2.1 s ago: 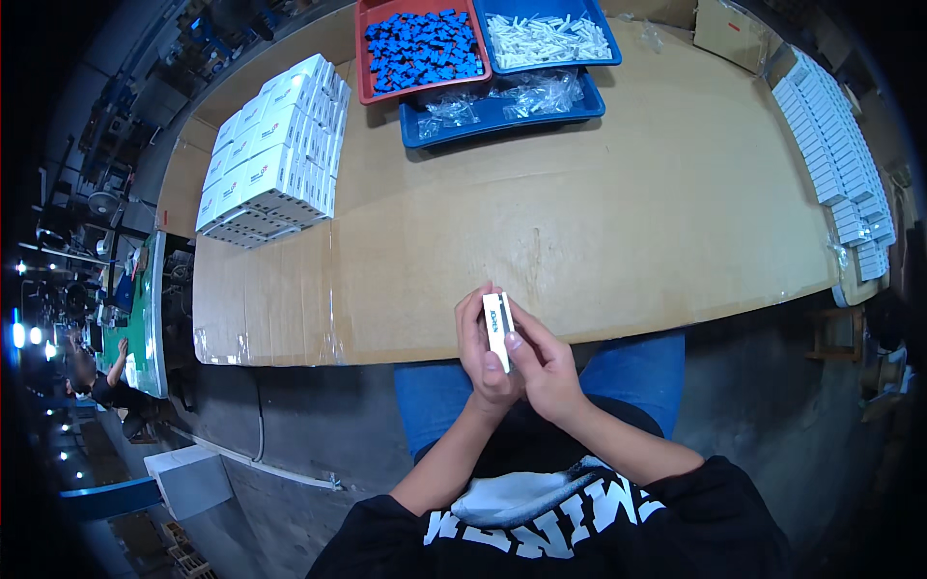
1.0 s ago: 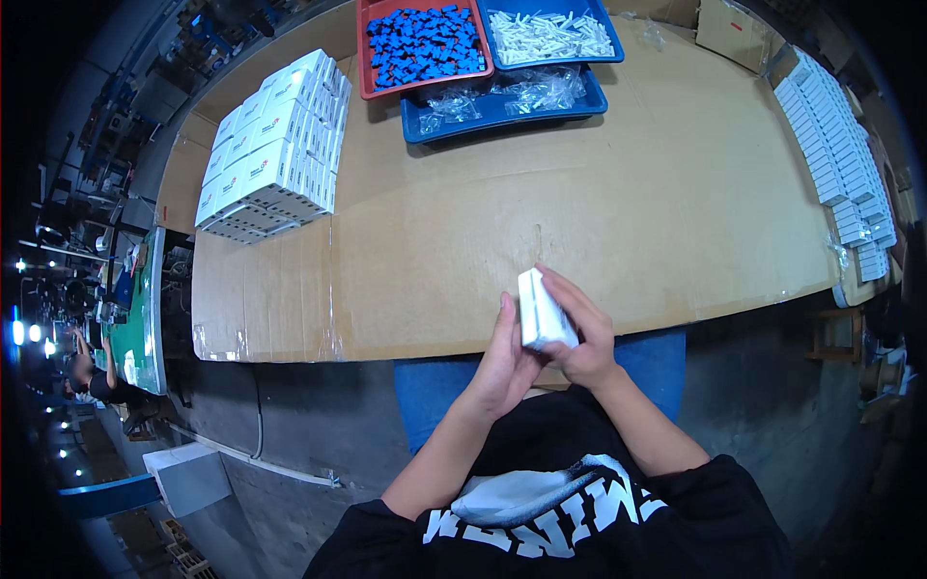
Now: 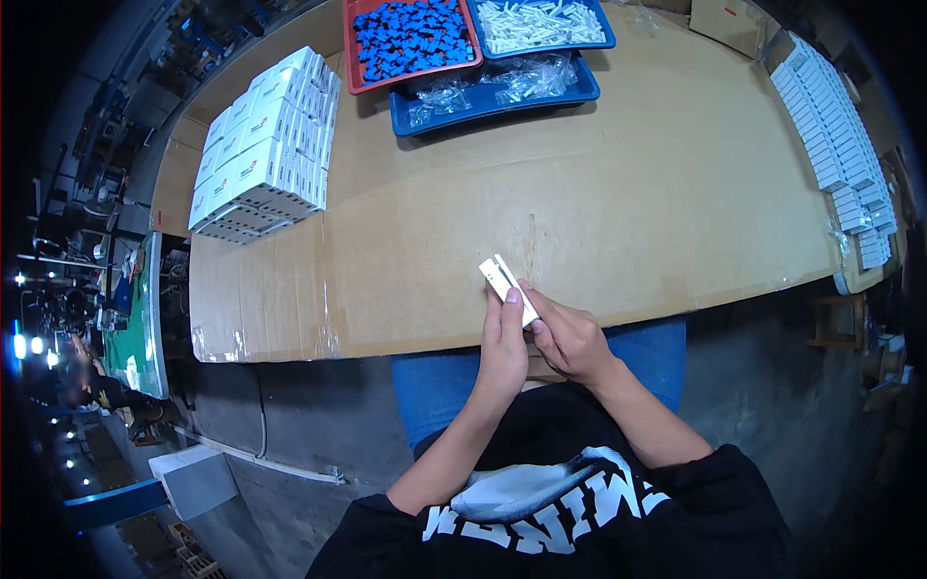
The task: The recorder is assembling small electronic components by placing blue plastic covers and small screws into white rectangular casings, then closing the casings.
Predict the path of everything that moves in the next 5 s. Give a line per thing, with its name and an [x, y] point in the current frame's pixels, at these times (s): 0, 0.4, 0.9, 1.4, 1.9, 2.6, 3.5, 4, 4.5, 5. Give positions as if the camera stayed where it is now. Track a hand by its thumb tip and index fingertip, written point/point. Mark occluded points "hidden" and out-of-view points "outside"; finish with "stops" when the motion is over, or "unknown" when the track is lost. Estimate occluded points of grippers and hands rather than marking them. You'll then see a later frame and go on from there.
white square casing base: [505, 294] [505, 298] [515, 293] [498, 291] [492, 303] [510, 310] [498, 332] [507, 326] [513, 362] [509, 363]
white square casing lid: [516, 288] [515, 292] [526, 288] [515, 296] [511, 303] [518, 306] [514, 324] [517, 323] [522, 365] [520, 368]
left hand: [511, 292]/[517, 275] [505, 296]/[518, 282] [532, 327]/[481, 248] [486, 295]/[484, 252] [480, 327]/[482, 258] [523, 334]/[484, 259] [492, 356]/[488, 283] [463, 295]/[509, 271] [487, 322]/[536, 320] [481, 326]/[531, 322]
right hand: [532, 322]/[528, 284] [531, 325]/[527, 287] [540, 297]/[527, 282] [516, 330]/[515, 279] [517, 339]/[520, 290] [517, 317]/[516, 280] [512, 335]/[506, 290] [511, 364]/[515, 287] [508, 393]/[501, 333] [506, 396]/[496, 341]

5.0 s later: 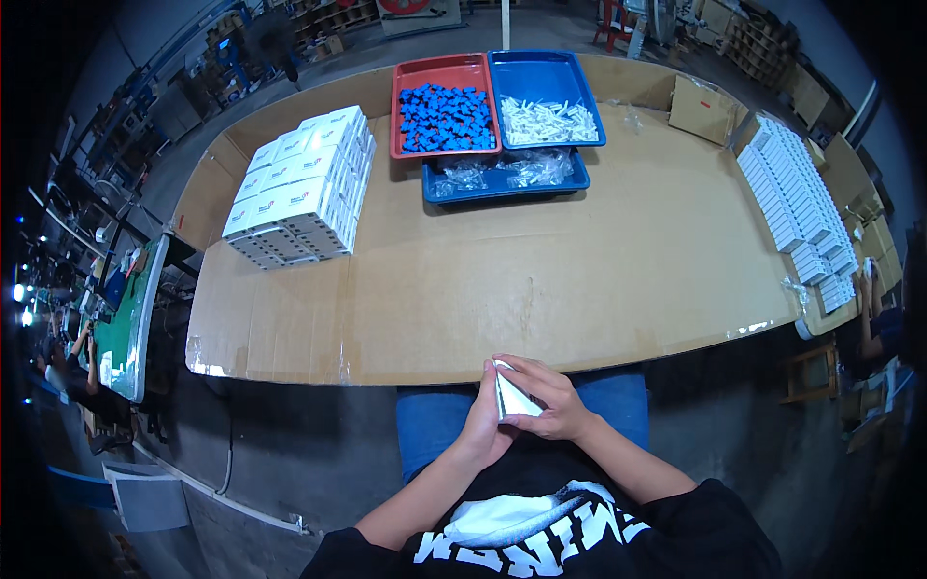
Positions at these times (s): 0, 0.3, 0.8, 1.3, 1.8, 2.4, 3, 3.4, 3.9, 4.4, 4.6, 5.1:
white square casing base: [508, 395] [512, 375] [475, 328] [483, 298] [481, 291] stops
white square casing lid: [520, 394] [569, 328] [560, 329] [552, 281] [549, 266] stops
small clear plastic bag: hidden hidden hidden hidden hidden [556, 167] [523, 276] [525, 297] [520, 304] [526, 308] [521, 314] [507, 311]
left hand: [486, 364]/[526, 365] [480, 348]/[521, 342] [466, 350]/[441, 313] [481, 325]/[469, 278] [484, 317]/[471, 271] [485, 314]/[471, 273] [503, 280]/[510, 279] [487, 290]/[499, 293] [497, 296]/[504, 301] [504, 299]/[507, 297] [503, 304]/[510, 313] [482, 295]/[489, 305]
right hand: [505, 421]/[501, 370] [583, 319]/[562, 291] [557, 357]/[566, 340] [546, 309]/[552, 291] [560, 175]/[558, 169] [567, 162]/[567, 162] [544, 276]/[542, 277] [548, 296]/[548, 297] [538, 305]/[538, 302] [544, 302]/[541, 302] [533, 311]/[533, 307] [537, 306]/[532, 302]

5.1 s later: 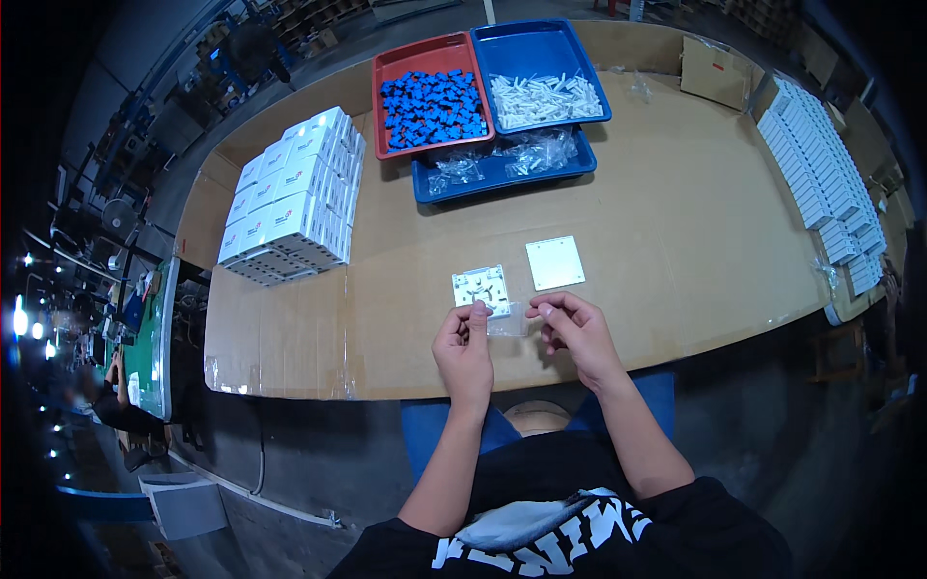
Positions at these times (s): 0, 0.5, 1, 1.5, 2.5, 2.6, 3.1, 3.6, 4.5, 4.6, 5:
small clear plastic bag: [507, 320] [520, 310] [527, 306] [520, 309] [515, 337] [512, 342] [515, 344] [540, 361] [531, 343] [521, 335] [526, 335]
left hand: [478, 305]/[487, 313] [513, 327]/[503, 320] [522, 333]/[515, 326] [527, 333]/[524, 335] [535, 353]/[520, 305] [532, 356]/[521, 315] [533, 355]/[521, 324] [537, 348]/[551, 356] [518, 322]/[549, 327] [507, 317]/[543, 318] [506, 316]/[546, 319]
right hand: [540, 312]/[535, 307] [536, 316]/[537, 317] [531, 323]/[530, 324] [540, 320]/[541, 310] [537, 327]/[529, 319] [535, 331]/[527, 322] [544, 325]/[537, 326] [547, 341]/[517, 340] [553, 281]/[542, 283] [557, 230]/[548, 231] [568, 114]/[564, 106]

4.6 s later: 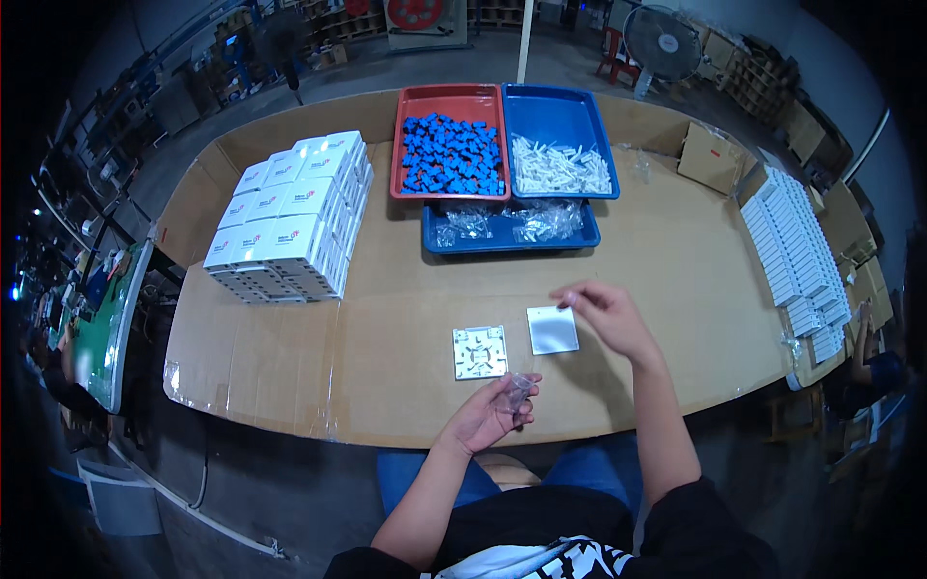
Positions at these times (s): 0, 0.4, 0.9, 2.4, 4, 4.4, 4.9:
white plastic wall anchor: hidden hidden hidden [573, 257] [522, 409] stops
right hand: [567, 300]/[557, 300] [582, 186]/[579, 178] [562, 156]/[554, 151] [577, 259]/[568, 250] [542, 385]/[532, 391] [530, 387]/[520, 392] [528, 389]/[526, 404]

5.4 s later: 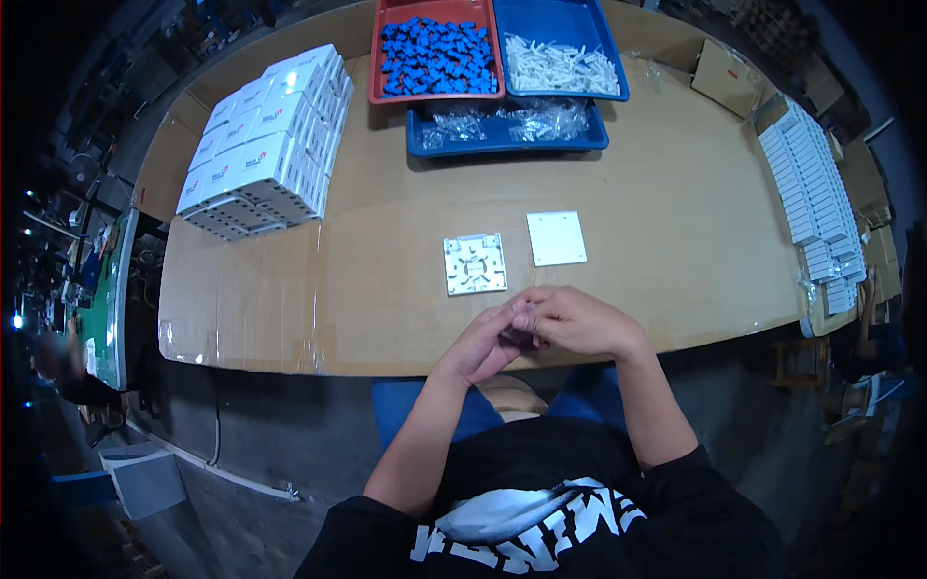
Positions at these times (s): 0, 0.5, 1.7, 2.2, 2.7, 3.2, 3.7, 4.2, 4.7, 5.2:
small metal screw: hidden hidden hidden [614, 104] [549, 281] [530, 294] [531, 304] hidden hidden hidden
left hand: [517, 306]/[541, 313] [510, 293]/[551, 300] [507, 290]/[552, 302] [499, 290]/[540, 299] [501, 286]/[541, 293] [507, 287]/[542, 296] [511, 290]/[543, 298] [514, 292]/[542, 304] [511, 294]/[537, 294] [508, 286]/[541, 288]
right hand: [522, 313]/[524, 328] [590, 114]/[584, 114] [591, 49]/[591, 48] [619, 91]/[604, 79] [557, 278]/[557, 268] [540, 297]/[539, 290] [545, 302]/[540, 296] [538, 307]/[527, 307] [517, 309]/[513, 317] [541, 274]/[527, 282]

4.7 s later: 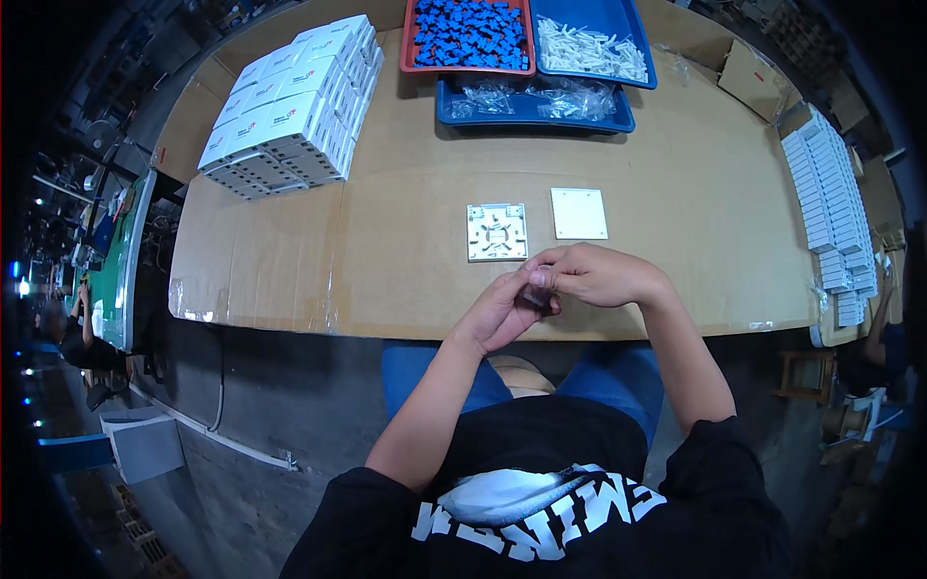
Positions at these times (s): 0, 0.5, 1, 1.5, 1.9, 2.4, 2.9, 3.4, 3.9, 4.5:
white plastic wall anchor: hidden hidden hidden hidden hidden hidden [648, 36] [616, 213] [567, 259] [548, 274]
left hand: [530, 263]/[556, 266] [528, 255]/[561, 260] [525, 259]/[557, 265] [521, 259]/[561, 268] [522, 259]/[563, 271] [526, 262]/[567, 275] [522, 263]/[561, 269] [516, 251]/[559, 253] [523, 257]/[558, 261] [529, 262]/[559, 269]
right hand: [536, 276]/[530, 287] [562, 243]/[547, 252] [538, 268]/[529, 281] [591, 129]/[581, 134] [609, 64]/[606, 59] [604, 59]/[601, 57] [657, 40]/[644, 34] [622, 218]/[612, 209] [579, 260]/[574, 252] [562, 268]/[552, 261]

